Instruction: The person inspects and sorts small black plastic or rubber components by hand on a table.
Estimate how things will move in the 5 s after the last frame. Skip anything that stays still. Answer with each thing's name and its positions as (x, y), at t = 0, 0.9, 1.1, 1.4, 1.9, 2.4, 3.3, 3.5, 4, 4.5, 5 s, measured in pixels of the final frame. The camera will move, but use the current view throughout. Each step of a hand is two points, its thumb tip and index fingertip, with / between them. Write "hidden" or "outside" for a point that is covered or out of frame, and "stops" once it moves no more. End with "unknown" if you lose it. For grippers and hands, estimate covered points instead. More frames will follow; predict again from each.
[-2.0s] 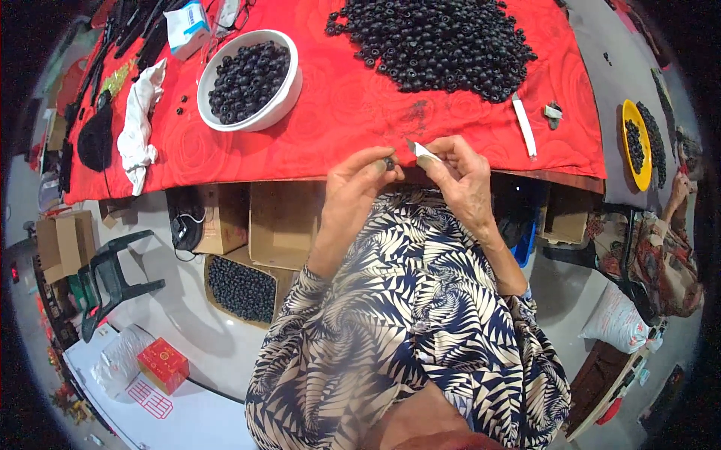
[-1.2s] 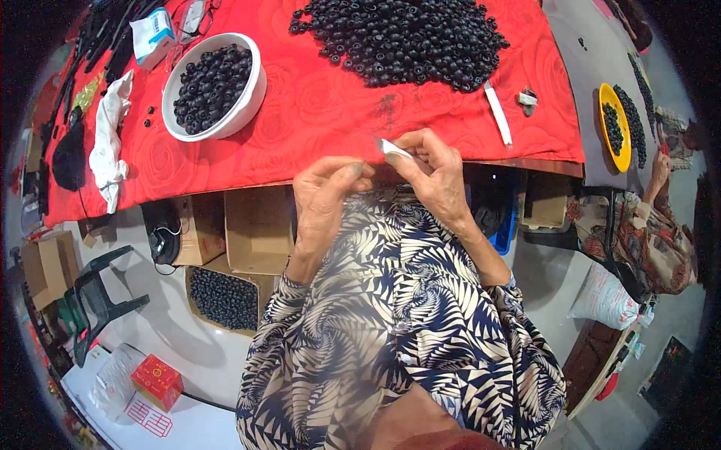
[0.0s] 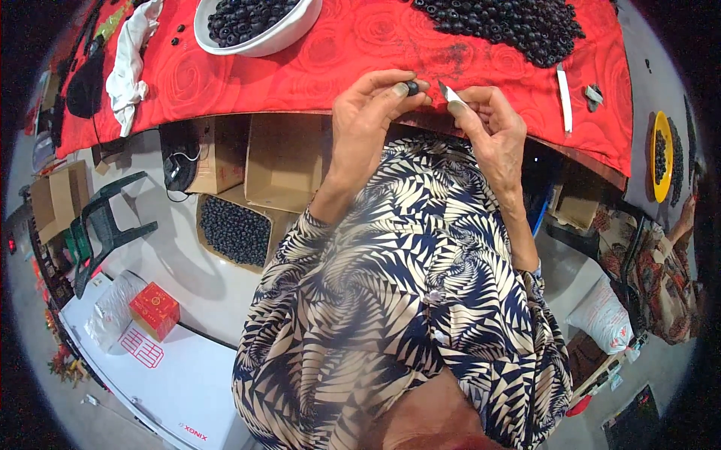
round black component: (411, 87) hidden hidden hidden (397, 96) (406, 91) (402, 89) (399, 89) (395, 86) (394, 88) (379, 84)
left hand: (399, 89)/(410, 76) (404, 102)/(414, 92) (407, 102)/(413, 93) (404, 98)/(411, 90) (386, 84)/(410, 76) (404, 99)/(410, 78) (405, 100)/(403, 80) (402, 100)/(398, 78) (402, 96)/(396, 75) (400, 97)/(396, 80) (369, 82)/(377, 76)

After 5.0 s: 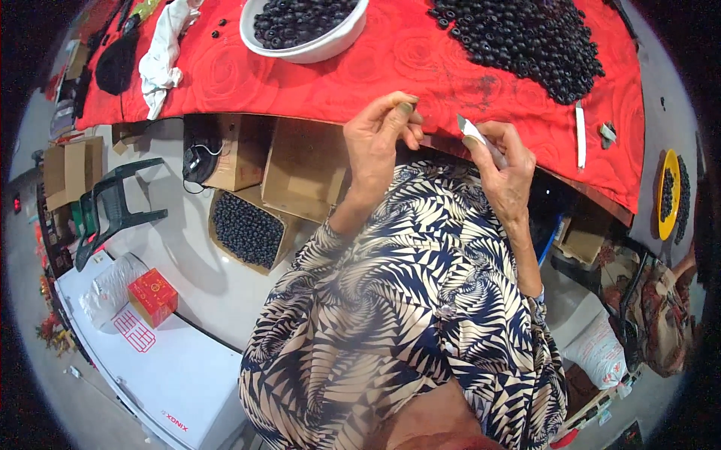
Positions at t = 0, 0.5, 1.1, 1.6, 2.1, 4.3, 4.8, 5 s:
round black component: (412, 107) (410, 104) (408, 99) (424, 110) (424, 104) hidden (379, 81) (290, 25)
left hand: (404, 104)/(412, 99) (379, 91)/(409, 98) (402, 109)/(410, 93) (407, 106)/(419, 101) (420, 111)/(427, 100) (428, 125)/(426, 103) (387, 90)/(375, 75) (299, 29)/(287, 19)

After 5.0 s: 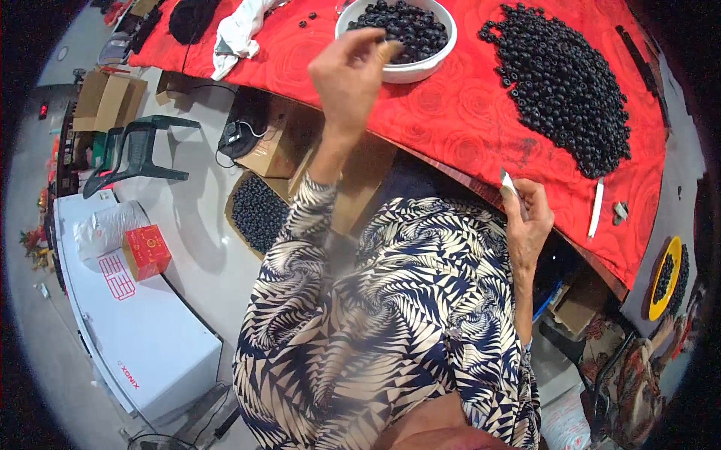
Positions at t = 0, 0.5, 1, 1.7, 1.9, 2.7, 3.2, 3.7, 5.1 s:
white plastic bowl: (400, 37) (400, 37) (397, 40) (266, 135) (278, 179) (352, 187) (355, 172) (328, 205) outside
batch of black components: (406, 30) (402, 33) (399, 35) (267, 135) (279, 180) hidden hidden hidden hidden
left hand: (387, 46)/(379, 34) (358, 38)/(336, 28) (377, 78)/(381, 59) (267, 186)/(265, 182) (282, 220)/(279, 218) (351, 188)/(349, 179) (362, 167)/(351, 158) (336, 172)/(320, 167) outside

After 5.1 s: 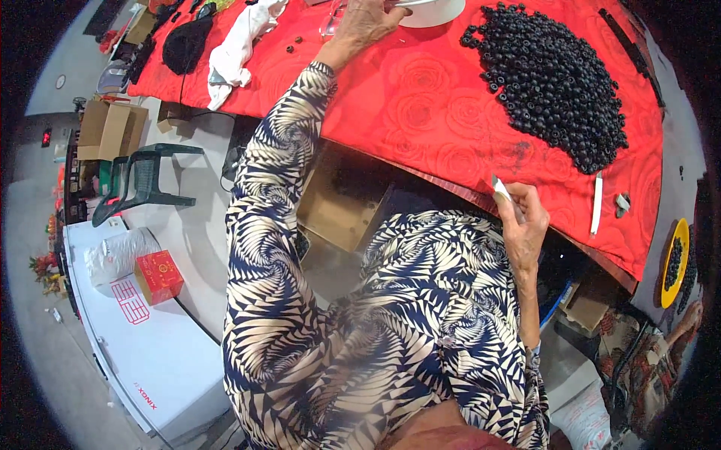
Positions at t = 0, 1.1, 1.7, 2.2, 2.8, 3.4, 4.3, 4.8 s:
white plastic bowl: (428, 9) (408, 5) stops
blade with white wrapped handle: (504, 192) (503, 194) (501, 194) (515, 189) (526, 169) (518, 167) (521, 175) (521, 175)
round black component: hidden (367, 51) (370, 54) (383, 80) (393, 122) (395, 128) (398, 145) (398, 151)
left hand: (408, 7)/outside (349, 48)/(348, 39) (366, 54)/(366, 47) (377, 88)/(382, 73) (378, 124)/(393, 111) (379, 133)/(392, 117) (384, 150)/(392, 138) (384, 157)/(387, 144)
right hand: (497, 197)/(507, 193) (499, 199)/(507, 194) (498, 200)/(507, 195) (511, 198)/(520, 189) (523, 177)/(535, 170) (518, 171)/(527, 162) (392, 81)/(389, 74) (363, 71)/(354, 58)

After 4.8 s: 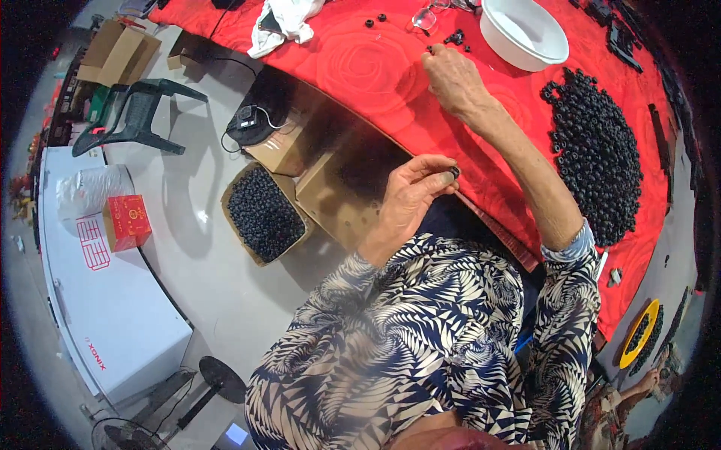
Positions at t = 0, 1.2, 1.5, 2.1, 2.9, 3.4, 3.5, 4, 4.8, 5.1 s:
round black component: (454, 172) (461, 181) (485, 213) (487, 213) (470, 193) (471, 189) (470, 192) (471, 193) (492, 223) (492, 223)
tiny black insert: (429, 48) (494, 194) (499, 217) (496, 216) hidden hidden hidden hidden hidden hidden
tiny black insert: hidden hidden hidden hidden hidden (465, 43) (473, 59) (514, 195) (511, 235) (509, 233)
left hand: (445, 176)/(450, 164) (452, 185)/(456, 169) (479, 217)/(485, 203) (483, 219)/(488, 205) (462, 196)/(470, 185) (464, 193)/(470, 181) (461, 196)/(468, 183) (464, 196)/(473, 183) (487, 225)/(497, 215) (486, 226)/(495, 215)
right hand: (435, 78)/(432, 63) (501, 198)/(500, 194) (506, 224)/(507, 218) (502, 223)/(504, 219) (484, 73)/(485, 71) (470, 47)/(473, 44) (469, 58)/(474, 58) (517, 201)/(516, 189) (515, 243)/(513, 228) (513, 242)/(515, 234)

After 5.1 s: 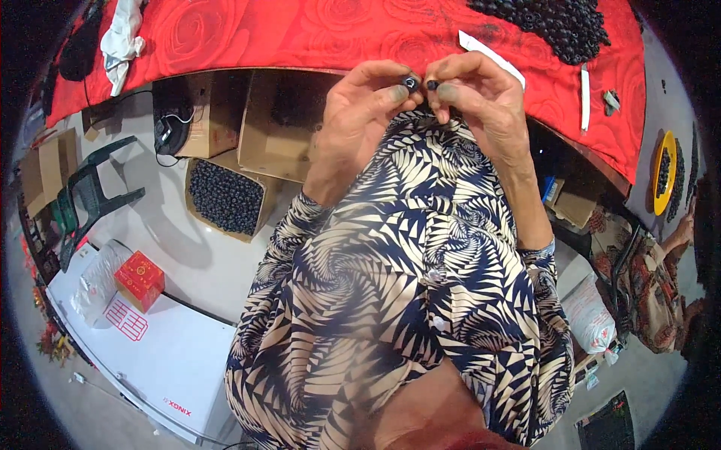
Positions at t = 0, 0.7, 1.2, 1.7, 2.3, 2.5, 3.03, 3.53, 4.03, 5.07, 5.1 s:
round black component: (410, 83) (417, 91) (420, 94) (423, 97) (419, 86) (420, 89) (424, 91) (425, 88) (426, 88) hidden hidden
left hand: (395, 90)/(401, 71) (405, 96)/(408, 80) (409, 98)/(411, 80) (409, 98)/(413, 84) (402, 93)/(406, 81) (399, 92)/(406, 83) (402, 94)/(410, 88) (399, 84)/(409, 79) (403, 89)/(412, 87) outside outside
right hand: (444, 93)/(441, 81) (443, 86)/(437, 78) (443, 84)/(435, 78) (441, 91)/(435, 86) (424, 100)/(425, 81) (417, 111)/(425, 80) (424, 103)/(432, 83) (421, 99)/(434, 76) (424, 103)/(434, 77) (423, 104)/(430, 87) (426, 103)/(432, 87)

